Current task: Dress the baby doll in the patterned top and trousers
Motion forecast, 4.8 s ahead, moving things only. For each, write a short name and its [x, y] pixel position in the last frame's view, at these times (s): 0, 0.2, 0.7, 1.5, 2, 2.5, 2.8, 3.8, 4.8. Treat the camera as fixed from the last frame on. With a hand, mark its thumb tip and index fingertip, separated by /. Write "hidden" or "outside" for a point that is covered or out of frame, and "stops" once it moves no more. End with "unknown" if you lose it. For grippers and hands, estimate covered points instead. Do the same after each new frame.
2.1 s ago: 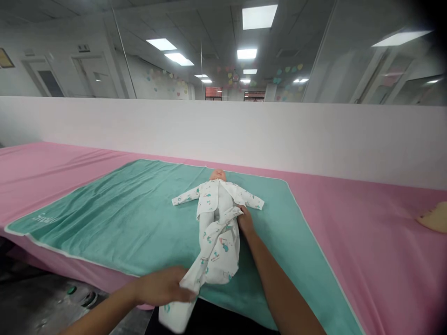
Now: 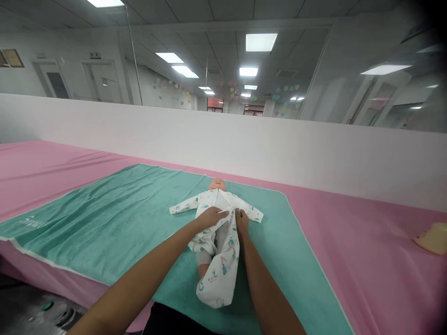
white patterned baby trousers: [220, 251] [219, 249] [213, 244] [217, 246] [217, 246] [213, 245] [210, 247] stops
left hand: [229, 213]/[218, 219] [217, 200]/[215, 205] [204, 204]/[203, 206] [201, 212]/[202, 204] [202, 222]/[207, 214] [201, 221]/[206, 211] [209, 223]/[213, 214] [212, 214]/[216, 214] [213, 216]/[216, 216]
right hand: [236, 208]/[235, 215] [232, 211]/[234, 218] [231, 231]/[225, 222] [232, 217]/[231, 211] [230, 216]/[228, 209] [221, 212]/[221, 209] [223, 213]/[222, 212] [219, 218]/[218, 212] [222, 212]/[220, 206]

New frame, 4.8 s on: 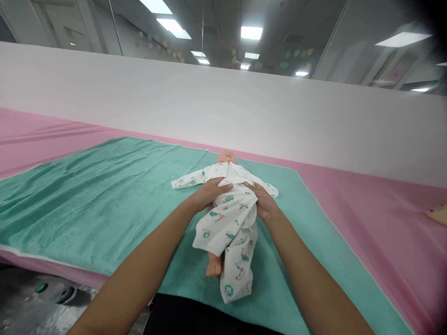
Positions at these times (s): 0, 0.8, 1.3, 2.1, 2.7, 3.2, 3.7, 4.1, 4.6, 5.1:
white patterned baby trousers: [230, 228] [236, 234] [237, 236] [241, 258] [239, 270] [234, 271] [235, 243] [236, 248] [229, 242] [227, 239]
left hand: [234, 189]/[235, 190] [234, 204]/[234, 202] [233, 210]/[237, 203] [232, 235]/[231, 203] [224, 269]/[218, 252] [214, 273]/[208, 268] [203, 224]/[202, 208] [219, 208]/[219, 206] [206, 186]/[202, 181] [217, 199]/[219, 195]
right hand: [245, 184]/[238, 179] [236, 192]/[229, 190] [240, 193]/[231, 189] [234, 228]/[235, 230] [223, 246]/[228, 236] [223, 249]/[234, 243] [237, 215]/[239, 220] [252, 217]/[246, 213] [245, 202]/[245, 208] [243, 199]/[241, 201]

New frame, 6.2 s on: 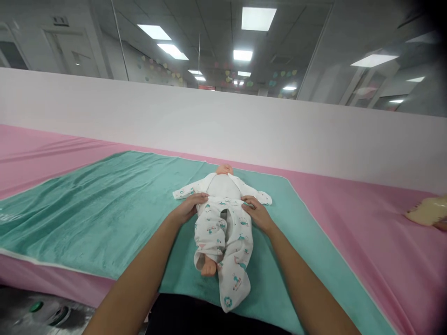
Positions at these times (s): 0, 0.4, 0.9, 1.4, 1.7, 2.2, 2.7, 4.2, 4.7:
white patterned baby trousers: [226, 240] [225, 235] [221, 233] [223, 231] [221, 231] [221, 226] [229, 227] [230, 224] [227, 228]
left hand: [209, 200]/[210, 200] [217, 206]/[217, 200] [212, 184]/[213, 182] [217, 187]/[219, 183] [217, 187]/[216, 182] [216, 178]/[214, 183] [215, 184]/[213, 190] [214, 192]/[211, 192] [212, 188]/[211, 187]
right hand: [244, 205]/[245, 208] [238, 189]/[238, 194] [235, 192]/[235, 197] [244, 188]/[245, 183] [236, 190]/[236, 192] [238, 186]/[240, 192] [239, 185]/[240, 190] [242, 191]/[237, 191] [243, 194]/[241, 193]

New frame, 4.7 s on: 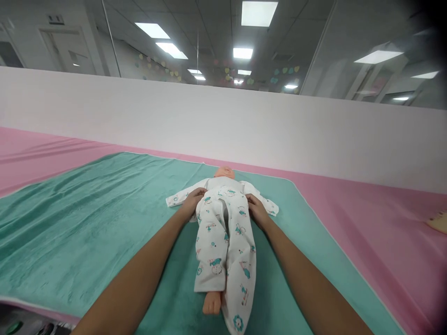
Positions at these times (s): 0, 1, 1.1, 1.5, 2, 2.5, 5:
white patterned baby trousers: [226, 244] [223, 240] [224, 241] [225, 239] [235, 251] [250, 295] [232, 247]
left hand: [208, 196]/[208, 195] [206, 189]/[206, 190] [207, 189]/[206, 192] [204, 189]/[206, 185] [197, 279]/[202, 278] [205, 326]/[207, 322] [219, 230]/[222, 218]
right hand: [245, 203]/[242, 201] [240, 191]/[241, 195] [241, 192]/[241, 195] [240, 187]/[242, 188] [234, 276]/[232, 272] [222, 331]/outside [237, 244]/[232, 241]

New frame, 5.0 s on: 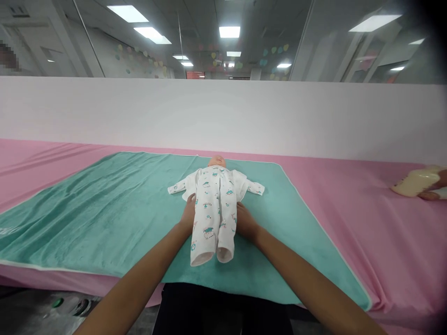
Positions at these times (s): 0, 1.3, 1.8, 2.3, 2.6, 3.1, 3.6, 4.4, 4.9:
white patterned baby trousers: [214, 214] [213, 231] stops
white patterned baby top: [217, 178] [217, 185] [216, 182] [215, 183] [215, 184] [215, 187] [218, 188] stops
left hand: [210, 208]/[213, 200] [195, 186]/[190, 187] [185, 188]/[188, 188] [210, 195]/[218, 190] [212, 192]/[215, 190] [209, 192]/[210, 194] [184, 189]/[182, 176] [165, 187]/[167, 184] unknown
right hand: [225, 217]/[222, 216] [249, 194]/[255, 197] [232, 172]/[231, 169] [225, 205]/[219, 203] [229, 183]/[227, 183] [210, 168]/[211, 168] [232, 165]/[232, 167] [269, 185]/[270, 181] [216, 166]/[222, 169]

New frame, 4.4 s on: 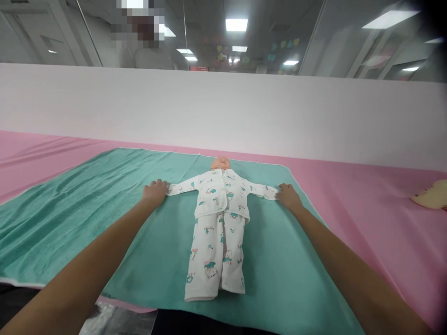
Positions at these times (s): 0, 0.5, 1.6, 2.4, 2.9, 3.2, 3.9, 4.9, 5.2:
right hand: [279, 191]/[279, 187] [221, 168]/[226, 172] [226, 168]/[225, 169] [226, 170]/[225, 167] [226, 170]/[224, 170] [226, 169]/[225, 169] [225, 166]/[227, 171] [225, 169]/[225, 170] [227, 170]/[225, 170]

